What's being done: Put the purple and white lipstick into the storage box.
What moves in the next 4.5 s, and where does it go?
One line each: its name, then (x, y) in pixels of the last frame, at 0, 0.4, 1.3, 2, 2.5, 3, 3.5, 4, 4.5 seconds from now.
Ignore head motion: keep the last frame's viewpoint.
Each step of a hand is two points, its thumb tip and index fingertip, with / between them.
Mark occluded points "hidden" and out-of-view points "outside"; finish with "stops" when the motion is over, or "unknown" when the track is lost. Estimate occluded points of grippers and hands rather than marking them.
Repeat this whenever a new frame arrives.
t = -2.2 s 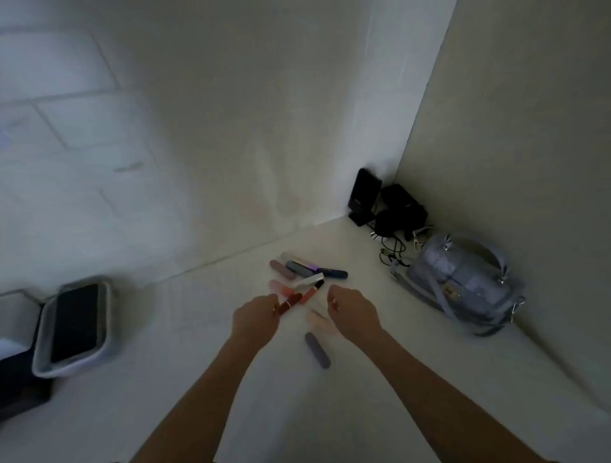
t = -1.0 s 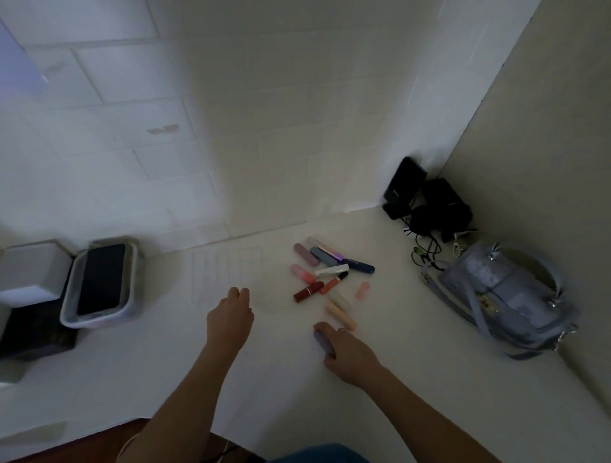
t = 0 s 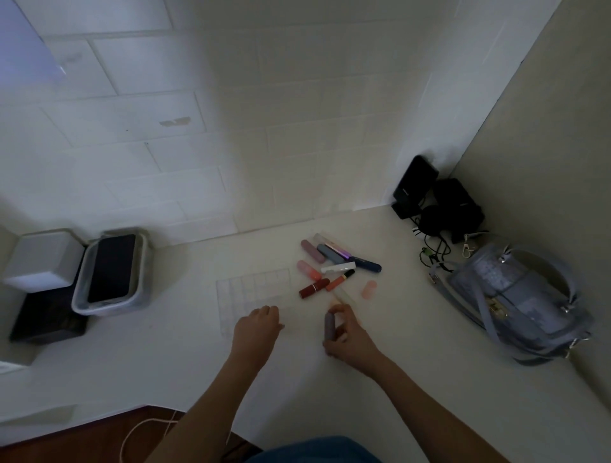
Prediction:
clear plastic storage box: (254, 299) (262, 314) stops
gray-purple lipstick: (329, 327) (314, 322) (233, 287) (210, 294) (208, 270) (226, 264) (239, 259) (233, 249) (223, 239)
white lipstick: (339, 268) (339, 268) (339, 268) (295, 275) (260, 280) (267, 275) (261, 274) (256, 274) (243, 262)
lip gloss with shiny purple cap: (333, 246) (333, 246) (333, 246) (333, 246) (333, 246) (333, 246) (329, 244) (314, 235) (269, 253)
left hand: (278, 336)/(270, 331) (301, 334)/(299, 300) (239, 292)/(227, 299) (219, 296)/(207, 308) (241, 280)/(224, 280) (243, 273)/(235, 275) (245, 267)/(239, 269) (247, 247)/(242, 264) (237, 232)/(257, 244)
right hand: (324, 340)/(327, 314) (307, 315)/(304, 303) (349, 265)/(343, 254) (338, 269)/(336, 258) (254, 279)/(252, 272) (288, 260)/(295, 250) (348, 251)/(347, 241) (320, 245)/(324, 240) (281, 259)/(278, 243)

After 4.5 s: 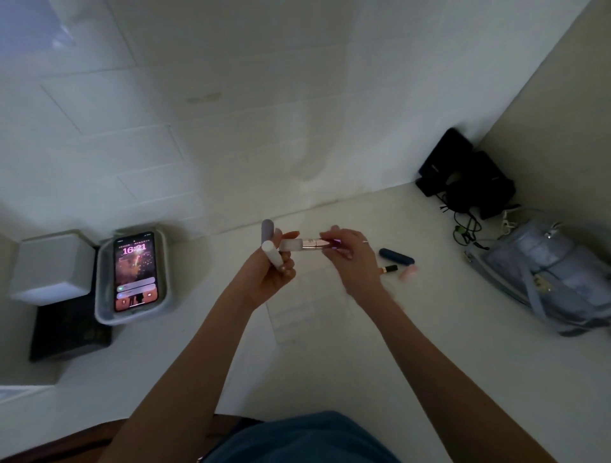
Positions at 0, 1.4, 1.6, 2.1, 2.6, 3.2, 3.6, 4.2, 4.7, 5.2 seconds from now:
gray-purple lipstick: (267, 234) (226, 283) (226, 280) (239, 255) (282, 236) (287, 243) (291, 263) (289, 269) (285, 276) (284, 281)
white lipstick: (273, 254) (254, 287) (252, 281) (263, 260) (258, 247) (267, 244) (253, 254) (266, 263) stops
lip gloss with shiny purple cap: (310, 244) (269, 279) (269, 279) stops
left hand: (277, 224)/(300, 236) (242, 276)/(245, 286) (239, 272)/(249, 286) (254, 250)/(260, 266) (270, 251)/(269, 256) (273, 255)/(274, 256) (257, 264)/(262, 262) (267, 270)/(275, 269) (263, 272)/(272, 272) (266, 271)/(267, 280)
right hand: (326, 250)/(322, 233) (263, 286)/(266, 279) (261, 285)/(264, 279) (263, 251)/(256, 239) (293, 222)/(285, 215) (291, 229)/(296, 230) (287, 251)/(300, 249) (297, 261)/(283, 260) (282, 270)/(285, 266) (276, 280)/(273, 277)

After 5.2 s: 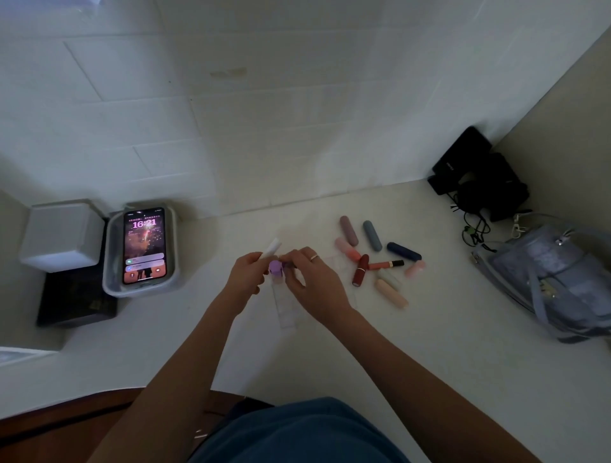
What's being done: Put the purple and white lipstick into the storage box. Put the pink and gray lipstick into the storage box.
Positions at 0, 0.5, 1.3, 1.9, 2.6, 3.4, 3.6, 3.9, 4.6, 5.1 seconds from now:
white lipstick: (270, 249) (269, 241) (269, 219) hidden hidden hidden hidden hidden (273, 228) (282, 223)
dusty pink lipstick: (348, 230) (347, 224) (346, 217) (295, 202) (317, 233) (302, 267) stops
blue-gray lipstick: (372, 236) (364, 228) (354, 219) (281, 230) (275, 237) (281, 237) (279, 238) (289, 237) (301, 231) (305, 232)
left hand: (275, 256)/(275, 265) (267, 242)/(274, 249) (269, 227)/(285, 221) (287, 203)/(299, 223) (274, 226)/(284, 241) (280, 228)/(282, 241) (280, 228)/(282, 241) (294, 226)/(292, 240) (303, 233)/(304, 225) (317, 233)/(318, 223)
right hand: (285, 266)/(282, 262) (347, 235)/(344, 217) (340, 223)/(351, 221) (292, 200)/(290, 203) (309, 234)/(319, 218) (309, 266)/(297, 256) (299, 271)/(306, 263) (307, 237)/(300, 230) (323, 229)/(316, 227) (304, 243)/(310, 235)

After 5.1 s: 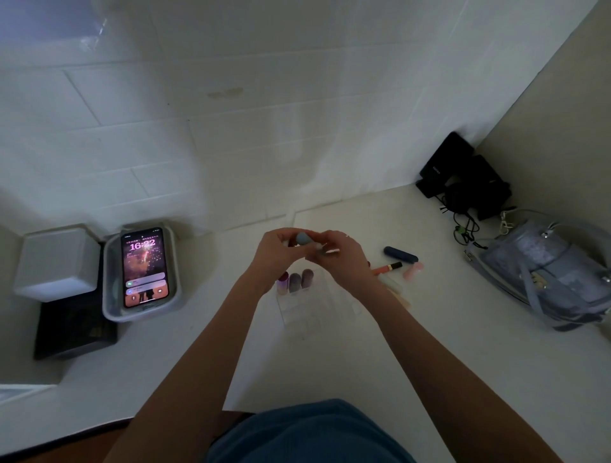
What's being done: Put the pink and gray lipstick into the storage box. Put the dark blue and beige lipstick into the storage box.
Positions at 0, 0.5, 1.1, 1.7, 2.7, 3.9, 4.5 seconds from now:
white lipstick: (283, 235) (290, 231) (300, 243) (294, 244) (323, 225) (297, 228) (316, 225)
blue-gray lipstick: (307, 242) (316, 264) (324, 277) stops
dark blue lipstick: (401, 255) (401, 255) (401, 255) (401, 255) (351, 230) (338, 271) (342, 277)
left hand: (320, 242)/(320, 232) (288, 230)/(287, 222) (298, 239)/(305, 250) (297, 242)/(296, 247) (354, 250)/(334, 235) (308, 233)/(301, 242) (315, 219)/(315, 244)
right hand: (306, 253)/(311, 244) (314, 272)/(318, 260) (316, 281)/(317, 274) (412, 240)/(404, 232) (358, 222)/(356, 213) (337, 271)/(331, 264) (399, 290)/(402, 286)

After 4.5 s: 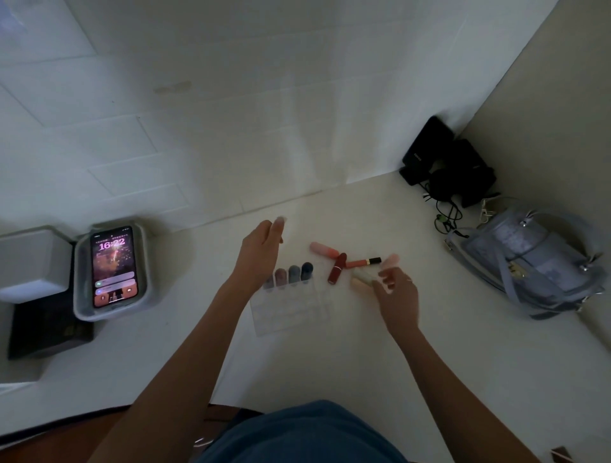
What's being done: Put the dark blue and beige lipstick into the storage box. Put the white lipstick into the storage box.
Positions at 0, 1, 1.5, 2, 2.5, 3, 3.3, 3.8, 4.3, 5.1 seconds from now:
clear plastic storage box: (289, 302) (289, 302) (289, 302) (289, 302) (289, 302) (289, 302) (289, 302) (289, 301) (296, 285) (293, 285)
white lipstick: (281, 221) hidden hidden (292, 226) (284, 224) (282, 225) (252, 230) (240, 285) (246, 274) (276, 305)
beige lipstick: (364, 287) (335, 250) (327, 252) (335, 248) (320, 270) (319, 263) stops
left hand: (279, 215)/(281, 240) (330, 264)/(333, 222) (326, 258)/(322, 248) (311, 257)/(308, 236) (282, 224)/(281, 209) (278, 232)/(283, 202) (251, 235)/(250, 212) (250, 290)/(245, 278) (252, 275)/(248, 269) (284, 313)/(288, 287)
right hand: (373, 282)/(376, 278) (333, 250)/(331, 222) (334, 258)/(335, 246) (345, 246)/(350, 230) (324, 268)/(316, 260) (359, 256)/(349, 249) (375, 275)/(362, 258) (332, 282)/(322, 265) (332, 274)/(337, 262) (293, 280)/(291, 276)

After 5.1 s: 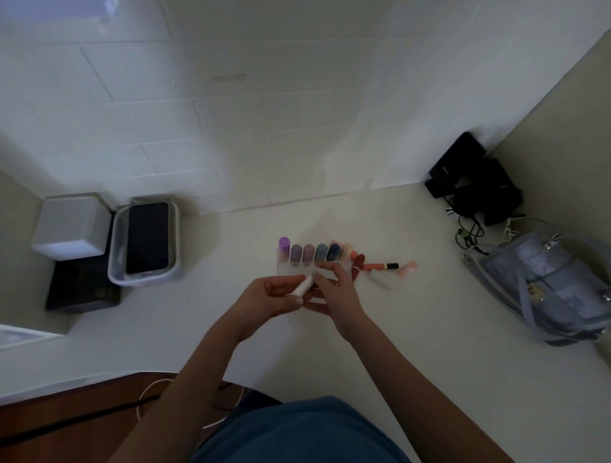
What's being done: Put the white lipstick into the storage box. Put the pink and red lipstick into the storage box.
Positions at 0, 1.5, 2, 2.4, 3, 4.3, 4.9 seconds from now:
clear plastic storage box: (314, 272) (314, 272) (314, 272) (314, 272) (309, 284) (312, 281) (312, 281)
white lipstick: (304, 286) (290, 263) (285, 268) stops
coral pink lipstick: (354, 247) (354, 247) (354, 247) (354, 247) (346, 245) (340, 287) (302, 286)
left hand: (303, 301)/(309, 277) (280, 284)/(280, 279) (283, 281)/(275, 277) (281, 279)/(277, 272) (274, 289)/(271, 282) (336, 293)/(331, 284) (301, 290)/(291, 287)
right hand: (314, 271)/(312, 268) (294, 256)/(297, 262) (288, 268)/(289, 267) (373, 261)/(377, 262) (351, 256)/(350, 251) (372, 265)/(366, 267) (384, 256)/(379, 258)

